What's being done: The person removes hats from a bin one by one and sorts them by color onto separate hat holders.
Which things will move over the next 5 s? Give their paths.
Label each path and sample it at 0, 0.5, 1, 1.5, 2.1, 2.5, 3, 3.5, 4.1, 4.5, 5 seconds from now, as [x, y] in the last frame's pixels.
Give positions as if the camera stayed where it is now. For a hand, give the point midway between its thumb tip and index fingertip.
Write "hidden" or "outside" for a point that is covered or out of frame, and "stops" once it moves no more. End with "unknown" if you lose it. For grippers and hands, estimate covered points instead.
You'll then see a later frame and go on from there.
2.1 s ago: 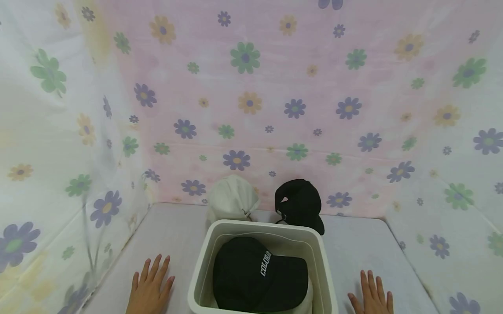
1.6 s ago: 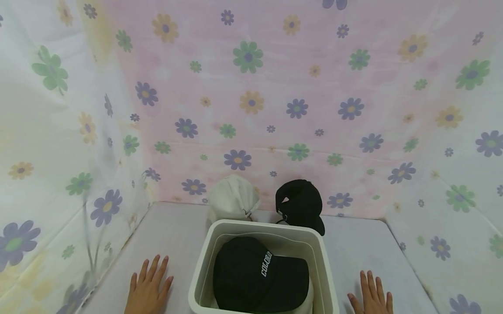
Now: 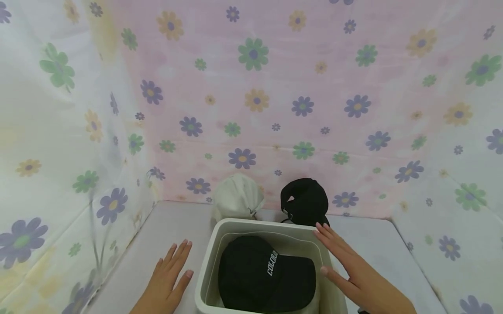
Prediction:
black cap with COLORADO lettering: [265, 274] [265, 274] [265, 274] [265, 274] [265, 281] [273, 282] [283, 280] [284, 274] [289, 245] [312, 189] [304, 189]
left hand: [189, 254] [213, 255] [221, 252] stops
right hand: [311, 248] [250, 250] [234, 258] [222, 267] [226, 264] [232, 258] [240, 255] [249, 243] [275, 214] [305, 164] [290, 163]

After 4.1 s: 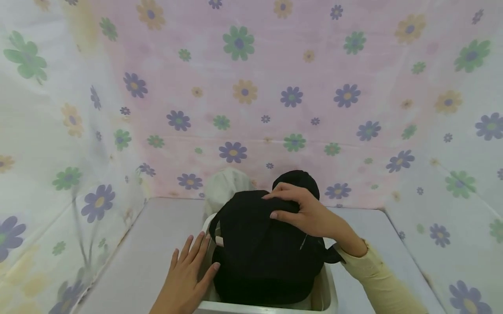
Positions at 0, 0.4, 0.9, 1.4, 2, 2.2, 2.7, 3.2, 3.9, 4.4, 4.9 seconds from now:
black cap with COLORADO lettering: [269, 237] [296, 181] [292, 182] [295, 196] [300, 198] stops
left hand: [210, 248] [210, 248] [209, 247] [208, 248] [208, 248] [209, 247] [209, 247] [209, 247] [209, 247] [225, 242] [260, 169]
right hand: [263, 207] [292, 156] [280, 156] [276, 169] [284, 174] [284, 175] [284, 177] [284, 180] [286, 180] [304, 181] [325, 202]

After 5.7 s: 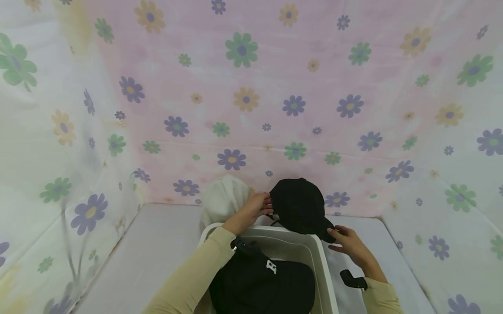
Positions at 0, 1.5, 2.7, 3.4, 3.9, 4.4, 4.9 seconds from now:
left hand: [267, 196] [276, 189] [276, 197] [267, 196] [259, 187] [218, 232] [211, 262]
right hand: [326, 228] [332, 202] [321, 218] [326, 214] [293, 241] [259, 267] [231, 270]

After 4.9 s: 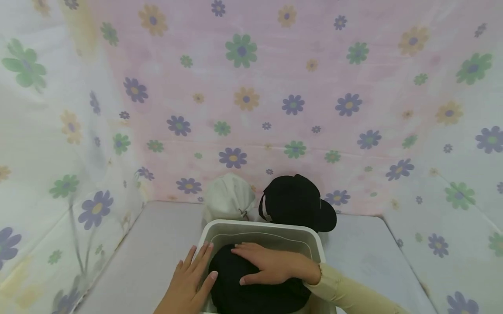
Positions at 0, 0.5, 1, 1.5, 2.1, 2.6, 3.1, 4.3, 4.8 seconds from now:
black cap with white letter B: [259, 286] [259, 286] [259, 286] [262, 287] [263, 288] [262, 286] [259, 282] [306, 200] [310, 180]
right hand: [231, 265] [229, 271] [224, 275] [228, 272] [230, 264] [225, 270] [233, 259] [315, 174] [312, 149]

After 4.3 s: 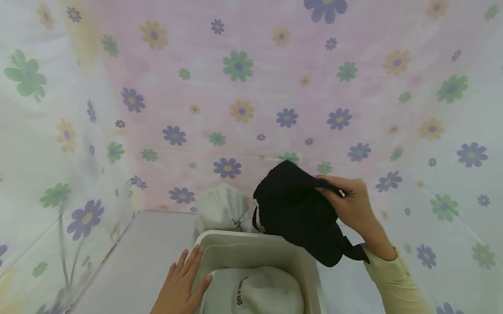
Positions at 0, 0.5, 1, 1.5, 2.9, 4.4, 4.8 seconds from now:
black cap with white letter B: [300, 209] [303, 190] [290, 209] [292, 212] [294, 214] stops
left hand: [203, 261] [202, 261] [201, 261] [200, 261] [208, 261] [261, 193] [261, 193]
right hand: [308, 183] [306, 159] [279, 182] [279, 189] [289, 196] [325, 223] [324, 220]

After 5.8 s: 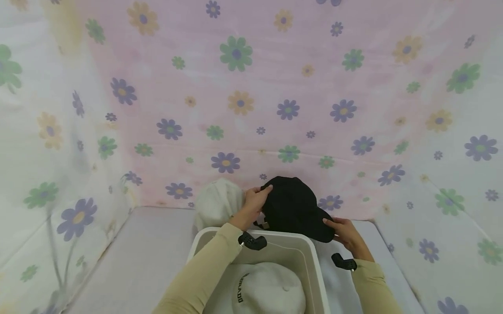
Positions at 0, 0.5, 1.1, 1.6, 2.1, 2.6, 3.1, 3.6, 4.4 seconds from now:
white cap with dark lettering: [258, 289] [258, 289] [258, 289] [258, 289] [258, 289] [258, 289] [258, 289] [261, 305] [259, 302]
left hand: [265, 188] [261, 194] [262, 188] [282, 209] [279, 241] [283, 277] [284, 294] [286, 298] [279, 294]
right hand: [320, 220] [319, 223] [318, 228] [297, 264] [293, 287] [297, 298] stops

